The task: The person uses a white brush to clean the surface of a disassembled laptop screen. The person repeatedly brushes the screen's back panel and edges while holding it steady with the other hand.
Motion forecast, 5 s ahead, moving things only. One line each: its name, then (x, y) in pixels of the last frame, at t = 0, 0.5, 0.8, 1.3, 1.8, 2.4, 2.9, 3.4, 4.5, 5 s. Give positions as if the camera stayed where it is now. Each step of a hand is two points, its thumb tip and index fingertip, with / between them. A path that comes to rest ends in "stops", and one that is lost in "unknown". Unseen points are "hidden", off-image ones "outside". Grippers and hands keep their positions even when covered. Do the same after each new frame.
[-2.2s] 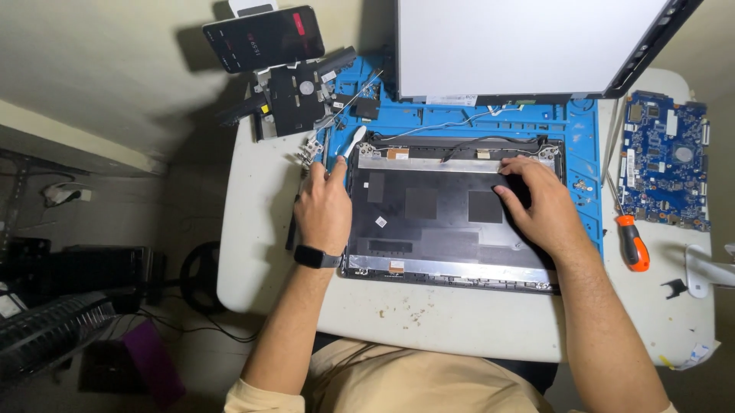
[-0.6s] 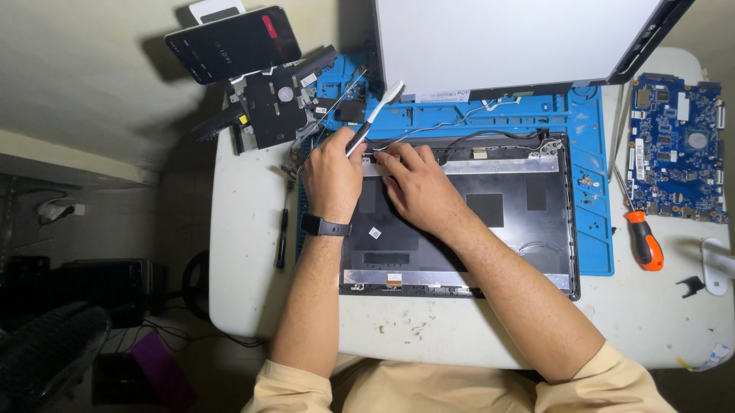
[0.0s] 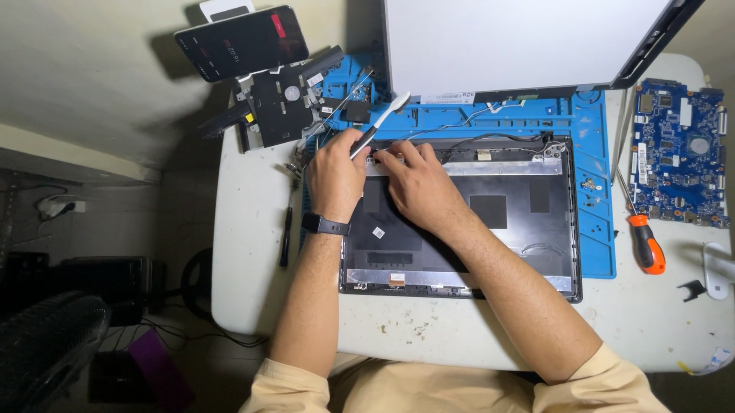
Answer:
white toothbrush with dark grip: (374, 127) (373, 125) (364, 114) (371, 116) (347, 106) (372, 122) (377, 120) (352, 97) (380, 113) (381, 124)
left hand: (366, 150)/(365, 140) (359, 148)/(362, 132) (358, 144)/(356, 135) (364, 151)/(360, 135) (343, 139)/(343, 132) (351, 154)/(353, 148) (354, 148)/(354, 146) (327, 131)/(329, 128) (354, 146)/(355, 138) (355, 146)/(359, 142)
right hand: (393, 175)/(379, 157) (397, 175)/(381, 157) (388, 191)/(379, 185) (386, 198)/(376, 186) (388, 197)/(369, 160) stops

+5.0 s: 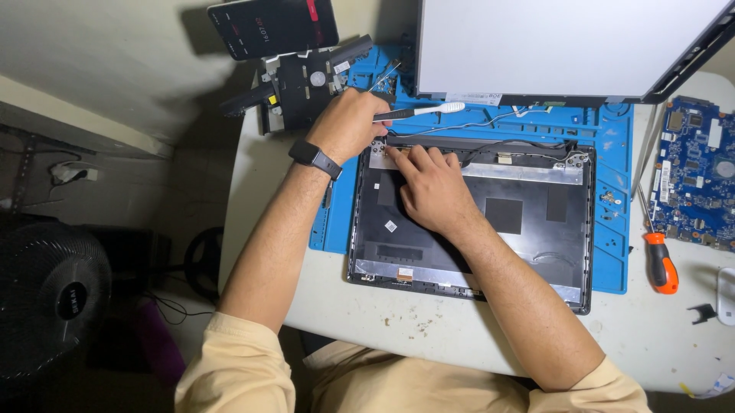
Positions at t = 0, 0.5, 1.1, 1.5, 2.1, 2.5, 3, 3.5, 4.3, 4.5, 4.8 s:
white toothbrush with dark grip: (411, 112) (414, 114) (399, 108) (363, 175) (368, 162) (367, 165) (370, 158) (373, 156) (371, 161) (364, 167) (362, 156)
left hand: (382, 132)/(387, 128) (379, 136)/(390, 121) (386, 128)/(380, 107) (346, 226)/(356, 182) (354, 204)/(361, 167) (353, 209)/(361, 171) (355, 201)/(363, 164) (360, 197)/(366, 160) (358, 203)/(364, 165) (355, 209)/(356, 174) (355, 196)/(354, 162)

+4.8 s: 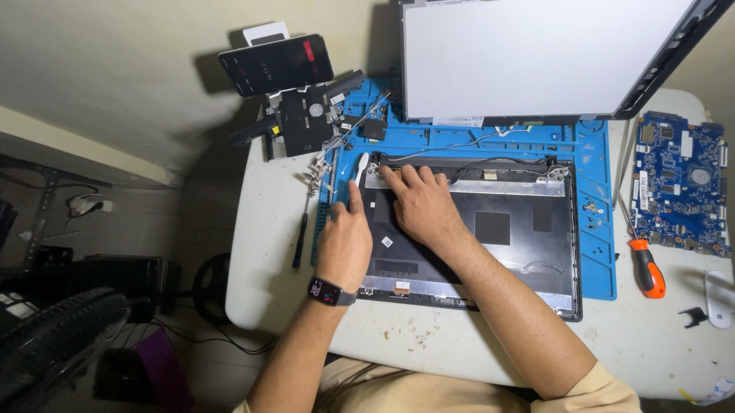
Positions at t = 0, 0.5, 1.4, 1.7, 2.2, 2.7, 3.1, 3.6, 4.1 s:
white toothbrush with dark grip: (357, 180) (352, 208) (350, 224) (374, 262) (384, 251) (372, 225) (387, 227) (438, 269) (417, 263)
left hand: (352, 218)/(350, 187) (339, 252)/(344, 216) (329, 270)/(343, 229) (341, 298)/(369, 262) (352, 286)/(379, 252) (349, 260)/(363, 228) (371, 266)/(380, 229) (402, 295)/(431, 266) (378, 294)/(409, 263)
right hand: (400, 201)/(386, 170) (400, 205)/(387, 172) (446, 253)/(440, 215) (443, 253)/(438, 217) (448, 251)/(445, 210) (463, 247)/(466, 205) (472, 245)/(468, 204) (483, 237)/(474, 203) (492, 231)/(482, 199)

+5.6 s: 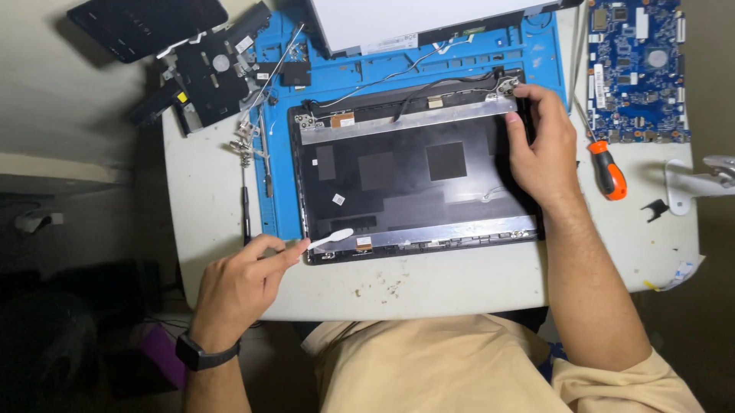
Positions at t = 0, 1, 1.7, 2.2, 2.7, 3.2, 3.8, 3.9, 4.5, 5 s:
white toothbrush with dark grip: (316, 243) (343, 259) (426, 249) (503, 239) (370, 251) (409, 249) (516, 221) (516, 197) (506, 80) (503, 107)
left hand: (284, 256)/(308, 243) (322, 270)/(335, 257) (396, 258)/(419, 244) (467, 252)/(496, 237) (351, 262)/(360, 249) (386, 256)/(404, 247) (487, 226)/(496, 232) (483, 202)/(493, 209) (486, 95)/(492, 90) (489, 122)/(489, 120)
right hand: (517, 115)/(520, 92) (511, 116)/(513, 91) (560, 88)/(531, 74) (581, 82)/(537, 67) (545, 96)/(530, 70) (556, 96)/(537, 78) (573, 81)/(546, 66) (576, 79)/(548, 67) (607, 67)/(569, 59) (609, 64)/(574, 57)

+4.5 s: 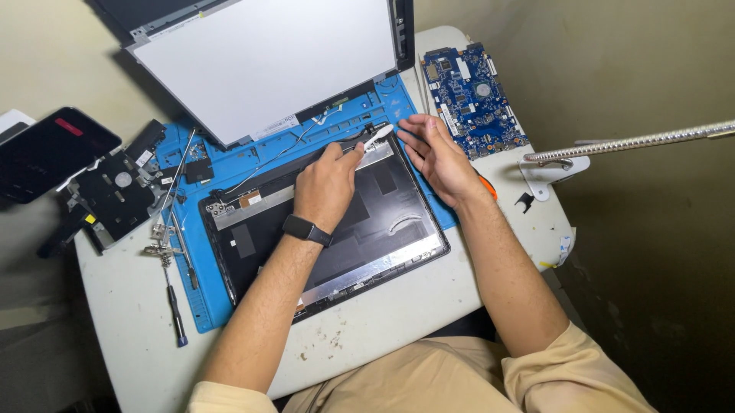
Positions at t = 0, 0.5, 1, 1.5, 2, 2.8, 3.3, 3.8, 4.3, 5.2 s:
white toothbrush with dark grip: (367, 145) (373, 165) (386, 190) (397, 211) (410, 241) (365, 291) (248, 344) (344, 304) (388, 285) (335, 308)
left hand: (356, 160)/(361, 154) (365, 180)/(367, 177) (374, 205)/(378, 206) (381, 224)/(384, 226) (391, 253)/(400, 255) (348, 303)/(349, 303) (228, 363)/(235, 355) (325, 318)/(335, 318) (367, 299)/(380, 294) (319, 322)/(322, 328)
right hand: (434, 119)/(410, 118) (433, 118)/(412, 117) (434, 119)/(417, 117) (424, 129)/(419, 121) (401, 172)/(400, 153) (396, 172)/(399, 153) (386, 171)/(389, 155) (391, 174)/(395, 158) (392, 174)/(394, 156) (390, 163)/(392, 148)

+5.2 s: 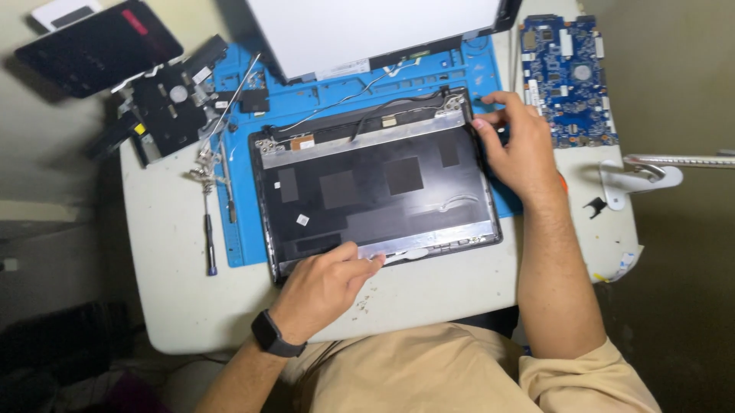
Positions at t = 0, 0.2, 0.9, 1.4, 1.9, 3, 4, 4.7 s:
white toothbrush with dark grip: (389, 259) (434, 250) (463, 168) (451, 101) (419, 116) (408, 132) (399, 118) (456, 97)
left hand: (372, 270)/(372, 276) (416, 256)/(416, 264) (444, 176)/(444, 181) (435, 118)/(443, 109) (398, 140)/(409, 122) (385, 157)/(399, 140) (372, 145)/(389, 124) (435, 129)/(448, 105)
right hand: (476, 121)/(484, 103) (491, 113)/(488, 101) (508, 107)/(503, 101) (472, 139)/(487, 107) (470, 136)/(474, 119) (470, 137)/(476, 125) (472, 135)/(477, 122) (476, 134)/(497, 91)

